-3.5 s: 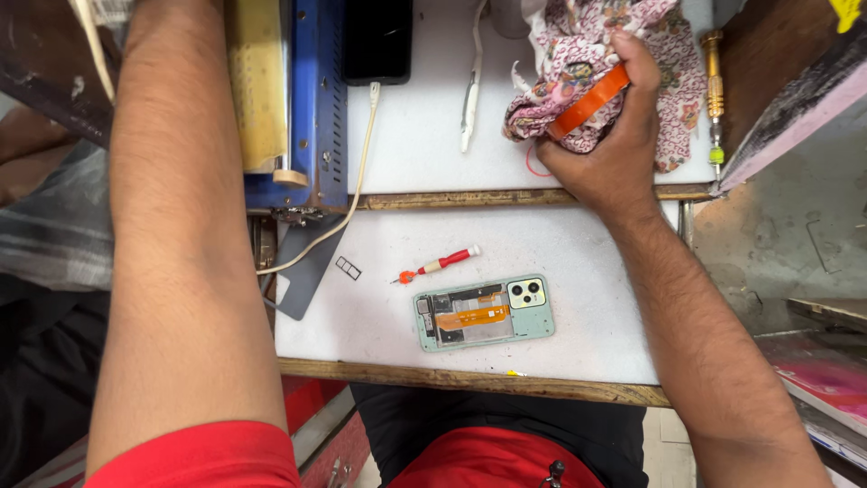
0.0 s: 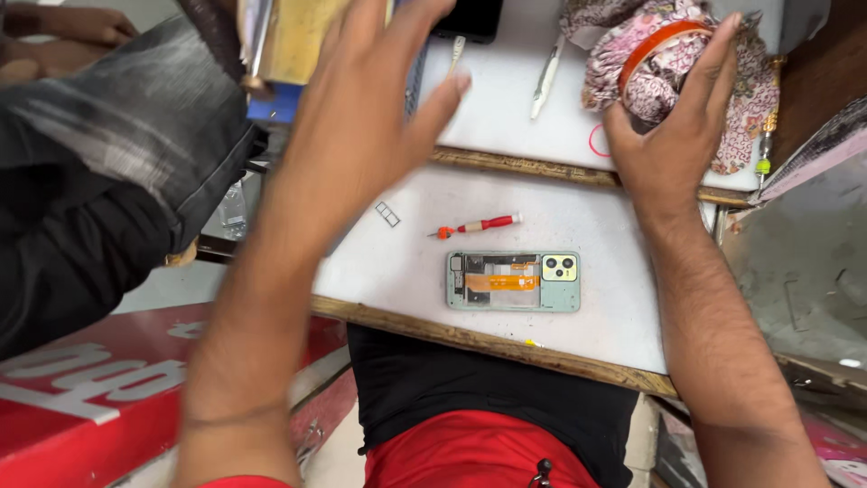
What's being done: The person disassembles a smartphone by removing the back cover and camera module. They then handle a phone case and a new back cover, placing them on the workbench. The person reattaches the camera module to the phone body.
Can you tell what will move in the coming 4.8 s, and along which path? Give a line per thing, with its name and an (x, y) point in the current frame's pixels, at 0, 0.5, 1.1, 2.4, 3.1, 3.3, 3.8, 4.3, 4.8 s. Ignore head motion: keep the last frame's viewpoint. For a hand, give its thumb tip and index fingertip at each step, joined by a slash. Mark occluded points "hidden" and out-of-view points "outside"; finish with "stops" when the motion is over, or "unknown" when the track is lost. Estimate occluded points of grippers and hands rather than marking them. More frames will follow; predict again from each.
mint green phone body: (512, 281) (512, 281) (506, 300) (506, 304) (513, 283) (510, 280) (511, 274) (516, 293) (524, 287)
small black SIM tray: (387, 214) (387, 214) (387, 214) hidden hidden hidden hidden (414, 258) hidden
floral cloth bundled with orange tape roll: (667, 70) (686, 113) stops
left hand: (471, 75)/outside (369, 304)/(369, 282) (461, 339)/(463, 280) (366, 240)/(370, 224) (507, 31)/outside (510, 22)/(507, 3) outside (416, 260)/(412, 246) (456, 155)/(473, 77)
right hand: (621, 116)/(730, 35) (649, 200)/(673, 161) (548, 341)/(558, 295) (546, 345)/(546, 298) (557, 311)/(565, 293) (559, 308)/(568, 290) (563, 306)/(570, 286) (572, 311)/(571, 295) (572, 308)/(572, 292)

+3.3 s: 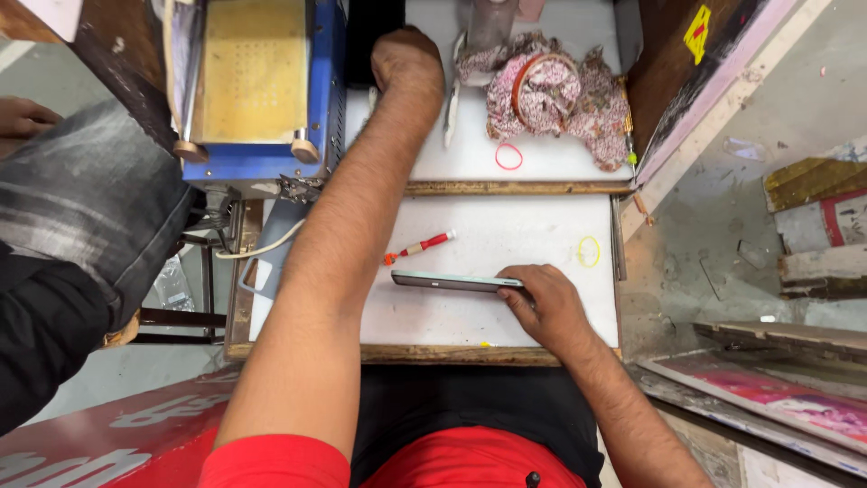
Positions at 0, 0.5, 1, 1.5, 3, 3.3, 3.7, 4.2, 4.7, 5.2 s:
mint green phone body: (458, 282) (456, 276) (466, 293) (475, 285) (465, 283) (465, 288) (475, 289) (476, 290) (476, 294) (460, 293)
small black SIM tray: hidden hidden (367, 275) hidden (406, 120) (401, 235) (429, 292) (445, 293) (483, 288) (522, 282)
left hand: (418, 67)/(413, 53) (424, 47)/(419, 36) (366, 274)/(361, 262) (388, 178)/(389, 111) (396, 127)/(393, 93) (391, 243)/(385, 239) (428, 297)/(417, 286) (434, 301)/(424, 285) (470, 298)/(460, 285) (519, 280)/(524, 257)
right hand: (501, 294)/(504, 277) (503, 291)/(504, 272) (510, 293)/(506, 279) (510, 291)/(508, 278) (511, 289)/(507, 275) (511, 292)/(505, 278) (505, 290)/(502, 277) (506, 290)/(502, 277) (508, 291)/(505, 279) (512, 296)/(517, 288)

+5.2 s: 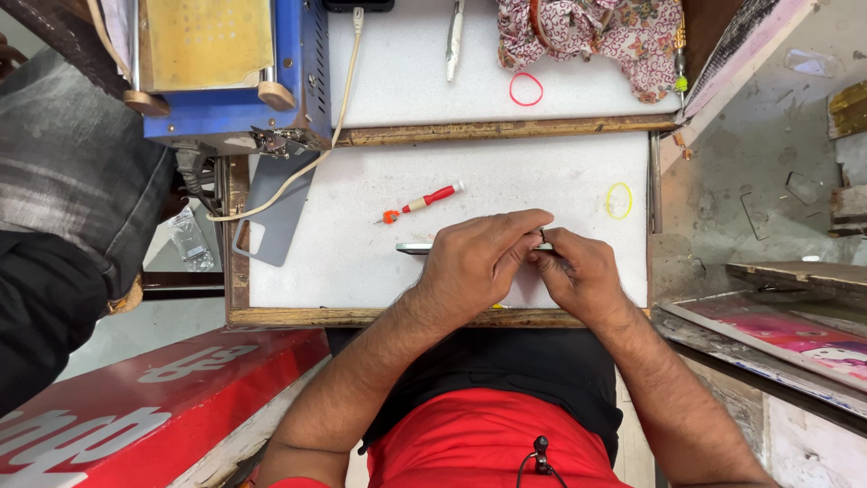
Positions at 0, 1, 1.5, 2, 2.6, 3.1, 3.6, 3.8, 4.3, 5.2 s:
mint green phone body: (474, 248) (472, 248) (474, 248) (474, 245) (475, 247) (490, 250) (488, 253) (488, 253) (467, 264) (463, 262)
left hand: (537, 239)/(544, 212) (536, 247)/(531, 238) (522, 251)/(535, 239) (525, 253)/(538, 240) (507, 259)/(533, 235) (447, 251)/(442, 224) (426, 253)/(419, 217) (426, 251)/(418, 218) (418, 254)/(416, 235) (273, 168)/(256, 173)
right hand: (530, 254)/(536, 244) (526, 254)/(530, 240) (535, 252)/(534, 236) (531, 252)/(533, 239) (533, 252)/(530, 236) (533, 248)/(531, 213) (585, 220)/(556, 194) (592, 221)/(558, 198) (556, 229)/(542, 215) (516, 294)/(516, 229)

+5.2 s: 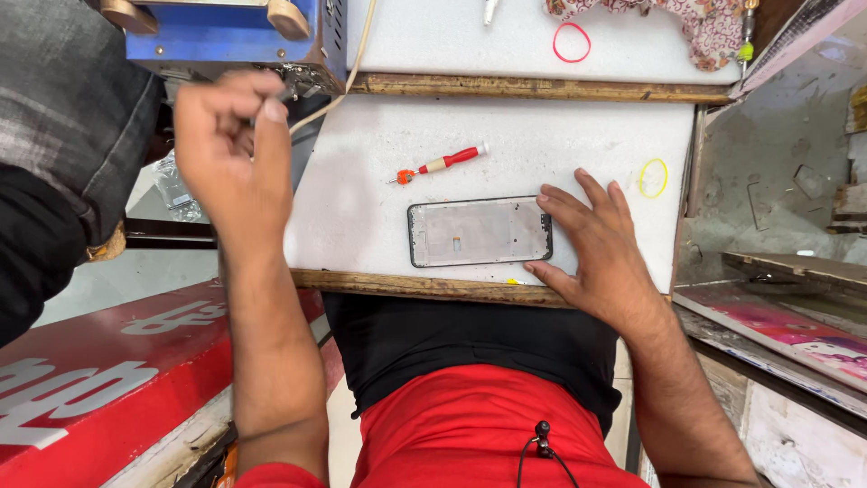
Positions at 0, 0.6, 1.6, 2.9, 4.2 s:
left hand: (277, 105)/(257, 109) (457, 215)/(450, 205) (470, 212)/(462, 209) (451, 202)/(451, 188) (457, 208)/(468, 197)

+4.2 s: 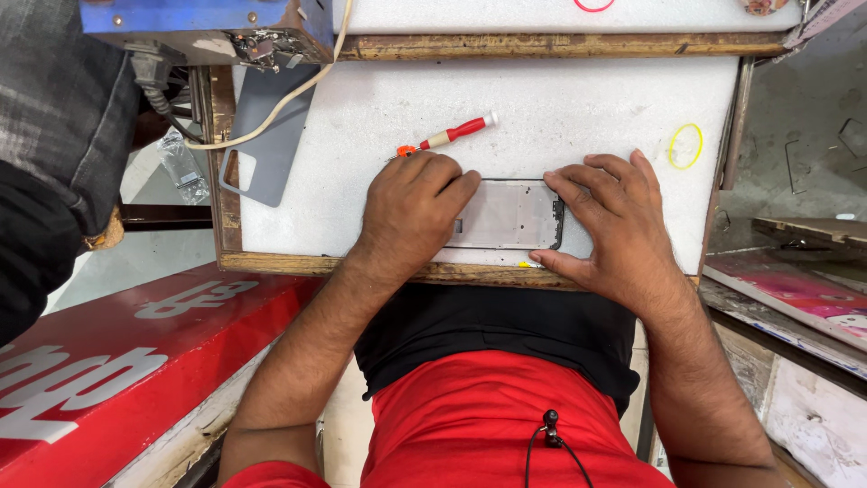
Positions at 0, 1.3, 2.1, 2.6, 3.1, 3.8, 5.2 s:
mint green phone body: (489, 214) (487, 214) (481, 213) (464, 212) (458, 213) (467, 213) (465, 223)
small metal scraping blade: hidden hidden (379, 177) hidden hidden (422, 181) (435, 186)
left hand: (459, 188)/(470, 175) (434, 186)/(444, 178) (376, 184)/(375, 173) (390, 226)/(392, 205) (419, 226)/(418, 206) (419, 194)/(411, 166) (437, 199)/(434, 176)
right hand: (537, 260)/(549, 178) (537, 258)/(548, 178) (533, 259)/(544, 175) (433, 215)/(423, 171) (429, 170)/(431, 157) (474, 219)/(481, 189) (471, 225)/(481, 210)

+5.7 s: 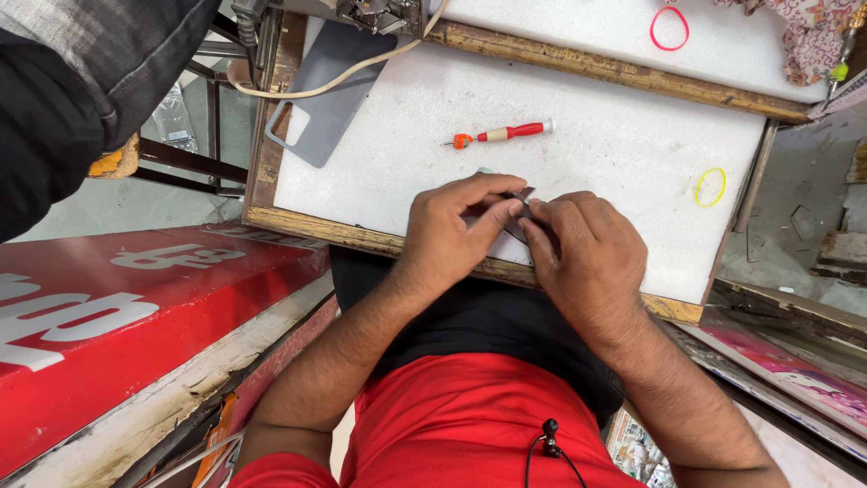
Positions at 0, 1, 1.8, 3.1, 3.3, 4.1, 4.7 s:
mint green phone body: (518, 220) (517, 216) (575, 202) (535, 202) (534, 202) (529, 210) (532, 209)
small metal scraping blade: (522, 194) (418, 188) (531, 192) (601, 166) (598, 158) (577, 190) (561, 215)
left hand: (513, 201)/(517, 178) (451, 161)/(441, 150) (530, 207)/(536, 184) (587, 177)/(593, 159) (587, 171)/(591, 153) (603, 249)/(610, 231) (551, 228)/(554, 210)
right hand: (525, 222)/(542, 210) (527, 222)/(545, 208) (594, 214)/(604, 192) (592, 231)/(588, 182) (592, 231)/(583, 181) (591, 243)/(595, 187) (588, 241)/(597, 207)

